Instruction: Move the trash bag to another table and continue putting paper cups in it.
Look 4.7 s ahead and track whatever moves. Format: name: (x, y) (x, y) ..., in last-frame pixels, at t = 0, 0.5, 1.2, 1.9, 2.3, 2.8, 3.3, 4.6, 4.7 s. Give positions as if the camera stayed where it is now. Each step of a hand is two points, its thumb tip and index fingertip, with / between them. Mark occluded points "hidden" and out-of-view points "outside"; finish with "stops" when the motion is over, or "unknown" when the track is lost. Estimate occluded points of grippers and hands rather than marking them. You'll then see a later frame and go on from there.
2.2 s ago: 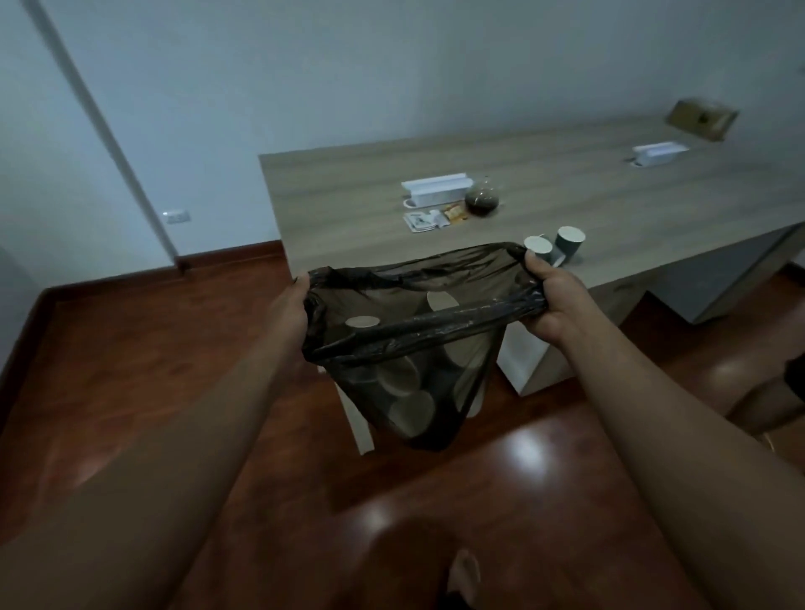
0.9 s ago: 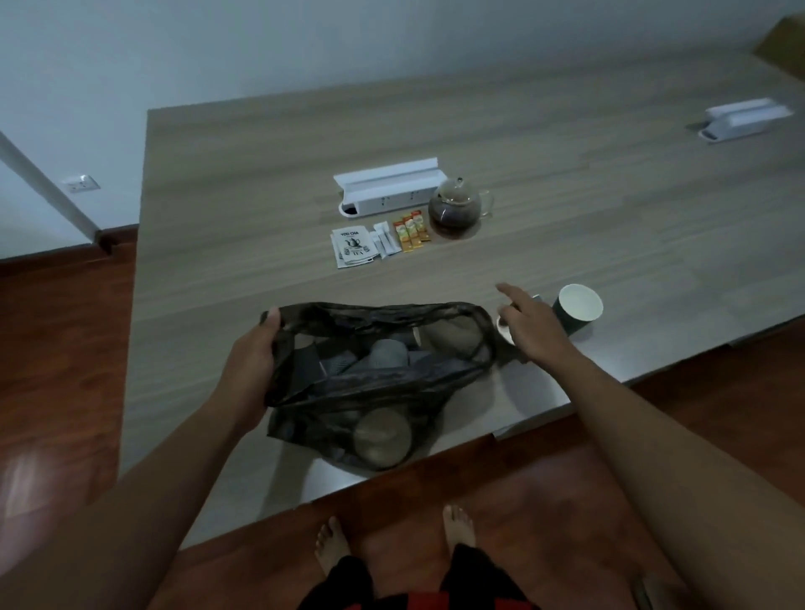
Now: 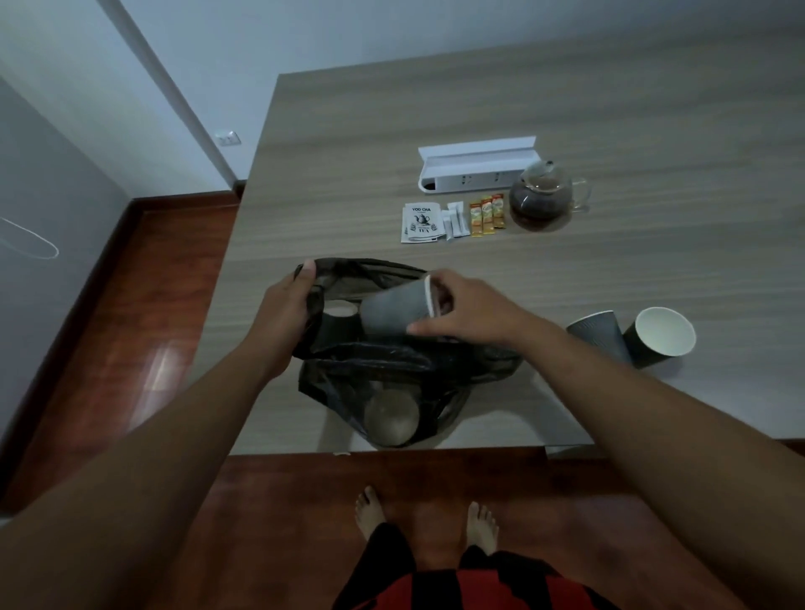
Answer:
black translucent trash bag: (392, 358) (391, 349) (470, 312) (477, 316) (477, 310) (469, 306) (503, 305) (498, 315) (487, 313)
gray paper cup: (399, 308) (537, 285) (537, 285) (537, 285) (537, 285) (537, 285) hidden hidden hidden
gray paper cup: (599, 337) (599, 337) (599, 337) (575, 358) (601, 250) (521, 278) stops
left hand: (313, 259)/(336, 278) (302, 259)/(324, 271) (383, 232)/(401, 246) (392, 247)/(412, 260) (392, 234)/(412, 245) (385, 226)/(405, 231) (426, 229)/(448, 240) (423, 223)/(444, 234) (419, 222)/(441, 233)
right hand: (409, 332)/(423, 281) (501, 318)/(513, 319) (578, 289)/(561, 297) (567, 333)/(587, 314) (581, 237)/(599, 255) (553, 280)/(593, 271) (633, 256)/(624, 262) (515, 252)/(532, 238) (549, 251)/(584, 233)

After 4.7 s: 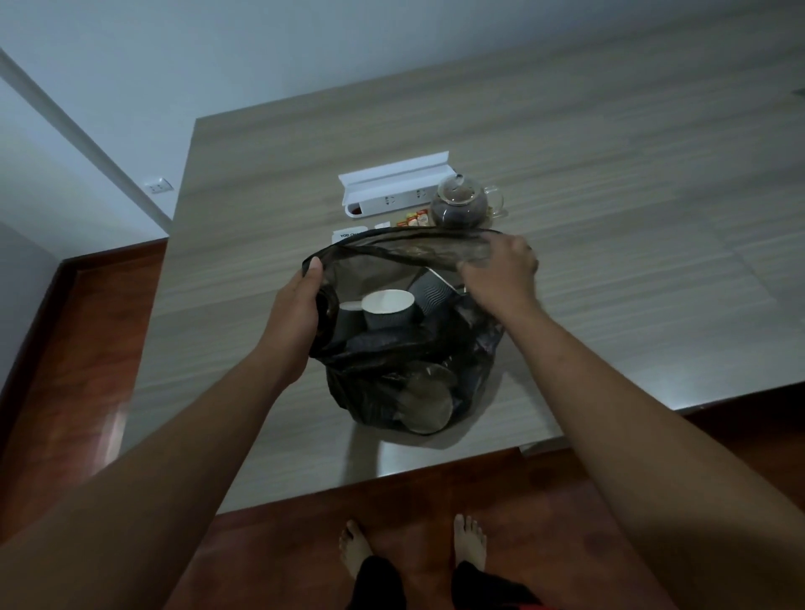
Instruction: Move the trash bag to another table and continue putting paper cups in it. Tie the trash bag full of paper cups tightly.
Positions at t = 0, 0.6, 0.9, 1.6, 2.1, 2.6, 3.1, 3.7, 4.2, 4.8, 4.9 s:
black translucent trash bag: (405, 335) (414, 338) (409, 349) (407, 347) (408, 358) (408, 356) (406, 362) (402, 367) (399, 379) (401, 362) (400, 358)
left hand: (316, 257)/(341, 266) (305, 295)/(309, 289) (264, 309)/(268, 307) (271, 286)/(278, 293) (318, 300)/(330, 293) (280, 292)/(300, 311) (305, 300)/(330, 294) (306, 300)/(325, 308) (307, 317)/(324, 327) (306, 277)/(329, 290) (316, 273)/(342, 289)
right hand: (456, 264)/(489, 241) (543, 282)/(532, 278) (565, 278)/(557, 275) (525, 254)/(516, 259) (481, 273)/(464, 277) (506, 263)/(489, 268) (487, 276)/(473, 296) (478, 271)/(465, 298) (467, 299)/(461, 330) (472, 261)/(467, 278) (466, 259)/(460, 276)

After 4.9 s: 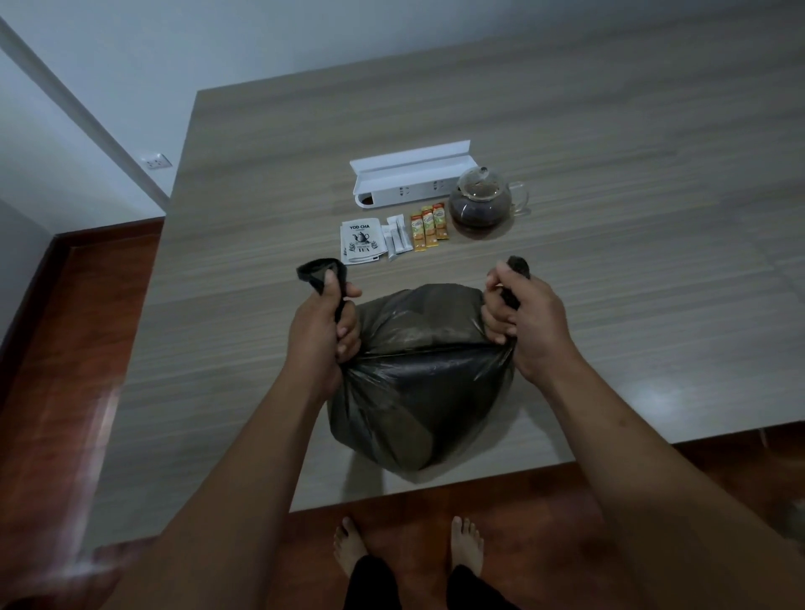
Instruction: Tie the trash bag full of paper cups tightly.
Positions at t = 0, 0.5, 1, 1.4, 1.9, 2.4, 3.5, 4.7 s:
black translucent trash bag: (419, 375) (423, 390) (422, 394) (422, 393) (422, 390) (426, 393) (422, 394) (424, 401)
left hand: (328, 274)/(356, 294) (362, 306)/(386, 305) (365, 320)/(365, 308) (375, 318)/(395, 316) (384, 338)/(379, 337) (429, 343)/(427, 343) (390, 307)/(388, 332) (429, 351)/(415, 368)
right hand: (499, 267)/(493, 286) (454, 337)/(433, 344) (459, 338)/(463, 323) (459, 349)/(452, 337) (466, 352)/(473, 336) (445, 355)/(473, 328) (419, 335)/(424, 328) (432, 335)/(419, 345)

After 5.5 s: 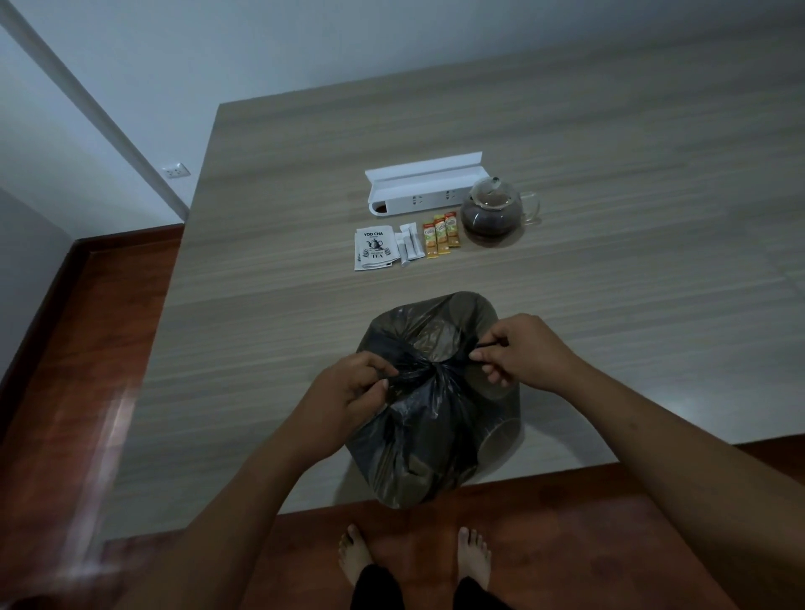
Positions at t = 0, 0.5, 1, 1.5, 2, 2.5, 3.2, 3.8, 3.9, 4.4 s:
left hand: (387, 382)/(380, 407) (402, 336)/(410, 353) (397, 356)/(389, 345) (415, 346)/(416, 337) (432, 343)/(426, 350) (420, 322)/(419, 333) (402, 355)/(415, 328) (420, 358)/(417, 355) (414, 362)/(413, 362) (409, 370)/(407, 374)
right hand: (474, 355)/(477, 360) (469, 356)/(463, 347) (481, 350)/(479, 342) (458, 334)/(454, 320) (449, 316)/(438, 303) (428, 352)/(434, 347) (428, 356)/(419, 361) (428, 347)/(417, 352) (436, 347)/(424, 348) (459, 342)/(447, 342)

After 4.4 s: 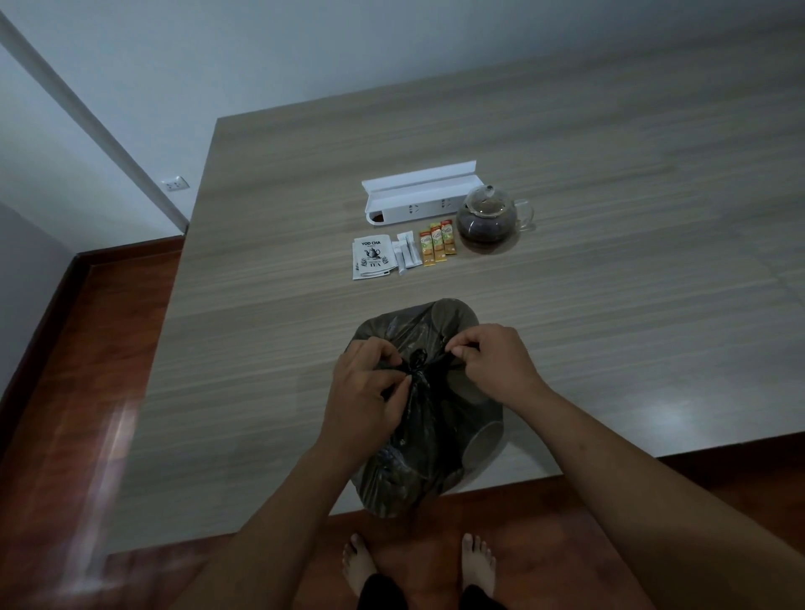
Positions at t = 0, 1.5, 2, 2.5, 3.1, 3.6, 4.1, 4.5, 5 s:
black translucent trash bag: (425, 410) (102, 568) outside outside hidden hidden hidden hidden hidden
left hand: (409, 377)/(406, 381) (7, 580)/(9, 582) outside outside unknown
right hand: (458, 348)/(446, 348) (70, 515)/(102, 506) outside outside unknown

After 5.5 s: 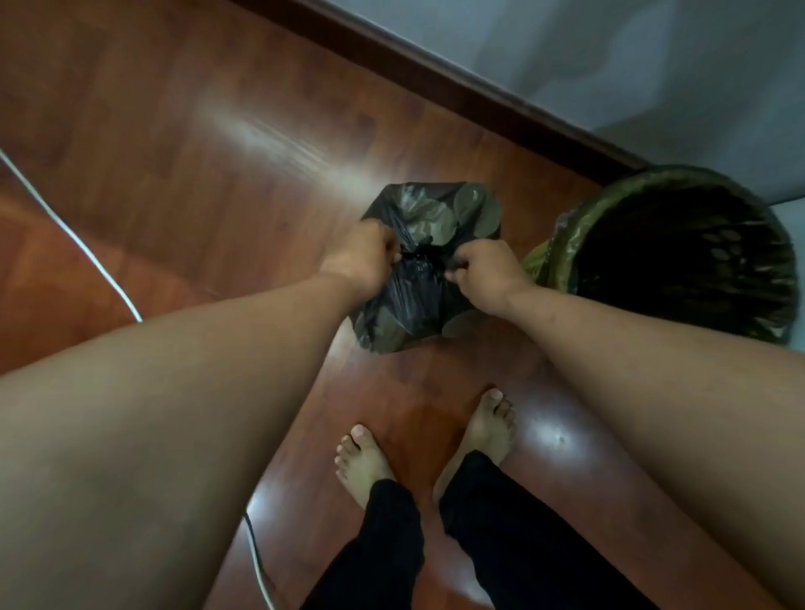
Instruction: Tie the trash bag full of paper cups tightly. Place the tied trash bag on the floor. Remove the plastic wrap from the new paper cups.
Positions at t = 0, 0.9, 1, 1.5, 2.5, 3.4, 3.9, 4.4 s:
black translucent trash bag: (423, 267) (402, 283) stops

